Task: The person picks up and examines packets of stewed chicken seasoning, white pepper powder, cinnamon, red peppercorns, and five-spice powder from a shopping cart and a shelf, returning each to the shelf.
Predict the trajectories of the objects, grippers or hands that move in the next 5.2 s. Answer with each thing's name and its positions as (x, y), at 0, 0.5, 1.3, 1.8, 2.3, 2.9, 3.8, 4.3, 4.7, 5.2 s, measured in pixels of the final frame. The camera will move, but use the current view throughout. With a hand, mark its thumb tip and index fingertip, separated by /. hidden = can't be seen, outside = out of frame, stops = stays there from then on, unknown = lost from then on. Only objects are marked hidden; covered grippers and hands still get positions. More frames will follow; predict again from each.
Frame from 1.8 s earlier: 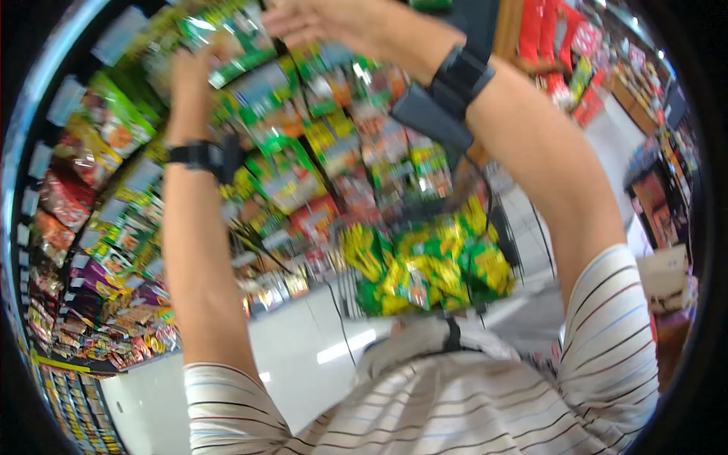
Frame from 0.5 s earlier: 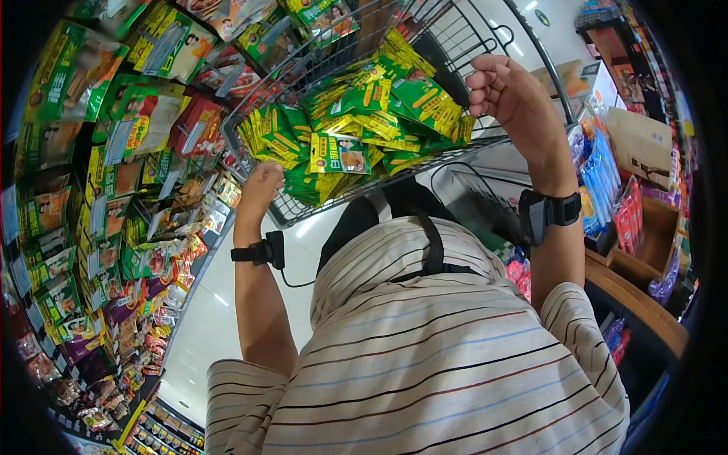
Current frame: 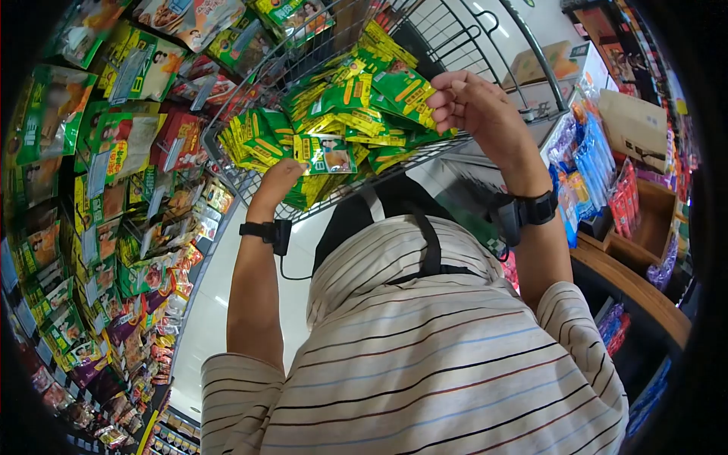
stewed chicken seasoning packet: hidden hidden hidden hidden (376, 120) (295, 134) (285, 114) (237, 142) (157, 141) (72, 138)
left hand: (303, 165)/(299, 170) (326, 139)/(319, 142) (386, 167)/(379, 159) (389, 132)/(382, 133) (323, 82)/(332, 79) (243, 140)/(257, 124) (280, 160)/(277, 126) (236, 177)/(235, 140) (153, 179)/(156, 145) (66, 170)/(73, 140)
right hand: (461, 83)/(437, 83) (443, 88)/(430, 94) (461, 88)/(451, 94) (460, 94)/(451, 98) (409, 106)/(393, 109) (331, 121)/(313, 113) (330, 100)/(310, 93) (271, 131)/(256, 127) (184, 115)/(192, 114) (85, 20)/(109, 3)

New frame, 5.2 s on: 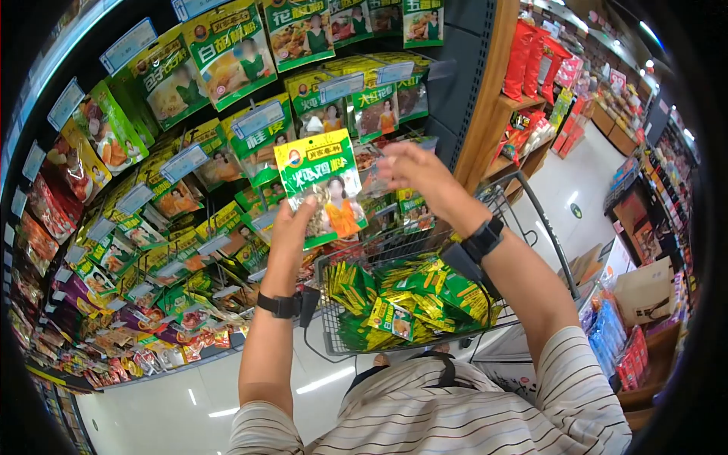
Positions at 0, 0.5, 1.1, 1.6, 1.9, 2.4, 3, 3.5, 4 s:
stewed chicken seasoning packet: (322, 189) (314, 159) (324, 150) (332, 131) (336, 129) (332, 124) (326, 121) (320, 116) hidden
blue hinged price tag: (340, 88) (340, 87) (342, 83) (341, 74) (345, 73) (345, 80) (345, 86) hidden hidden
left hand: (313, 198)/(312, 188) (308, 168)/(306, 160) (315, 158)/(315, 152) (323, 143)/(320, 136) (328, 140)/(324, 132) (326, 131)/(324, 130) (321, 128)/(309, 131) (312, 130)/(295, 130) (372, 270)/(372, 269)
right hand: (390, 158)/(384, 152) (364, 84)/(359, 89) (372, 71)/(363, 77) (370, 67)/(364, 62) (373, 68)/(363, 64) (376, 76)/(367, 69) (377, 86)/(370, 80) (429, 143)/(415, 143) (487, 262)/(480, 265)

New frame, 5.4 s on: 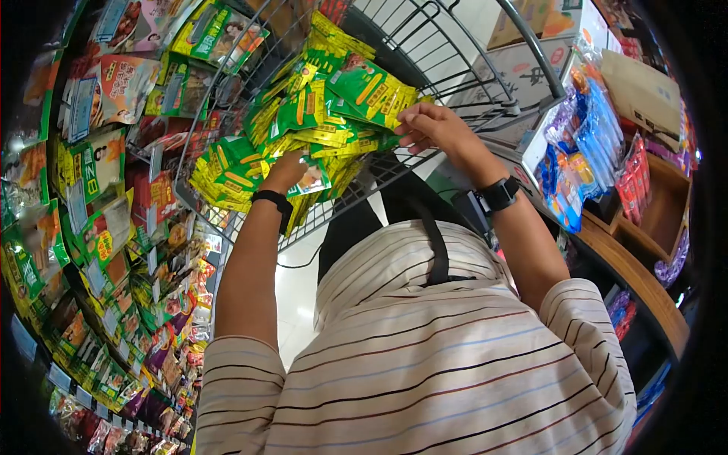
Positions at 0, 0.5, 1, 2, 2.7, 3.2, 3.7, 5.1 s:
white pepper powder packet: (305, 176) (305, 176) (305, 176) (305, 176) (305, 176) (310, 163) (315, 161) (244, 237)
left hand: (305, 166)/(302, 154) (302, 162)/(301, 151) (287, 152)/(285, 136) (283, 162)/(278, 145) (284, 170)/(267, 158) (305, 189)/(288, 166) (298, 174)/(287, 174) (152, 311)/(150, 274)
right hand: (408, 116)/(402, 123) (400, 120)/(395, 126) (399, 123)/(395, 130) (392, 123)/(388, 129) (379, 133)/(377, 138) (384, 139)/(381, 145) (379, 138)/(377, 145) (206, 253)/(204, 249)

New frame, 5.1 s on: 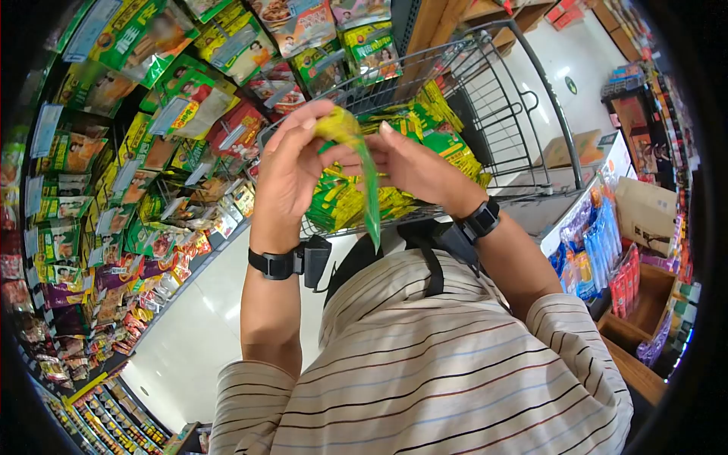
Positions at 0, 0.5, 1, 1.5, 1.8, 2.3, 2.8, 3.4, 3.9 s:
white pepper powder packet: (358, 171) (373, 172) (384, 174) (384, 174) (394, 170) (389, 123) (307, 98) (292, 105) (274, 84)
left hand: (310, 121)/(329, 104) (359, 186)/(366, 169) (347, 177)/(355, 172) (369, 161)/(368, 144) (377, 164)/(376, 160) (320, 94)/(334, 93) (299, 150)/(310, 133) (291, 153)/(301, 133) (272, 143)/(281, 119)
right hand: (382, 128)/(350, 141) (380, 178)/(340, 218) (470, 141)/(418, 163) (485, 153)/(447, 166) (474, 149)/(458, 152) (401, 110)/(384, 108) (358, 76)/(337, 77) (374, 70)/(352, 72) (424, 51)/(396, 48)

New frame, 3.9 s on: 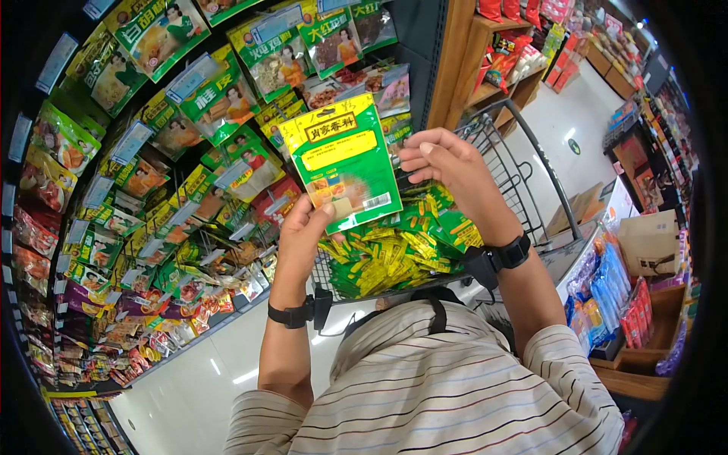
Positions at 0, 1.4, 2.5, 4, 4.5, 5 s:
white pepper powder packet: (342, 163) (310, 136) (104, 91) (116, 30) (137, 26) hidden
left hand: (328, 204)/(333, 189) (319, 178)/(317, 157) (132, 126)/(136, 113) (125, 51)/(134, 46) (139, 48)/(148, 44) (126, 111)/(116, 103)
right hand: (427, 144)/(411, 143) (360, 147)/(343, 145) (200, 18)/(204, 22) unknown

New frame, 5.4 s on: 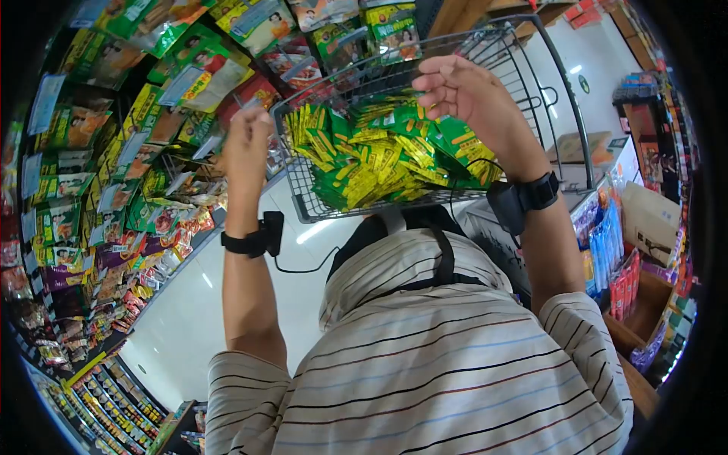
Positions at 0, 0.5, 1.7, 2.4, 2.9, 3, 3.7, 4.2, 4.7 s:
white pepper powder packet: hidden hidden hidden hidden hidden hidden (328, 166) (330, 162) (380, 156)
left hand: (264, 117)/(264, 112) (320, 161)/(316, 164) (336, 156)/(329, 147) (356, 188)/(340, 181) (357, 187)/(343, 180) (357, 187)/(344, 182) (355, 189)/(345, 181) (345, 182)/(343, 182) (333, 141)/(346, 140)
right hand: (450, 69)/(423, 68) (472, 109)/(456, 109) (460, 118)/(446, 120) (456, 118)/(445, 123) (437, 159)/(433, 162) (435, 160)/(432, 164) (429, 157)/(426, 165) (424, 165)/(422, 169) (395, 139)/(386, 140)

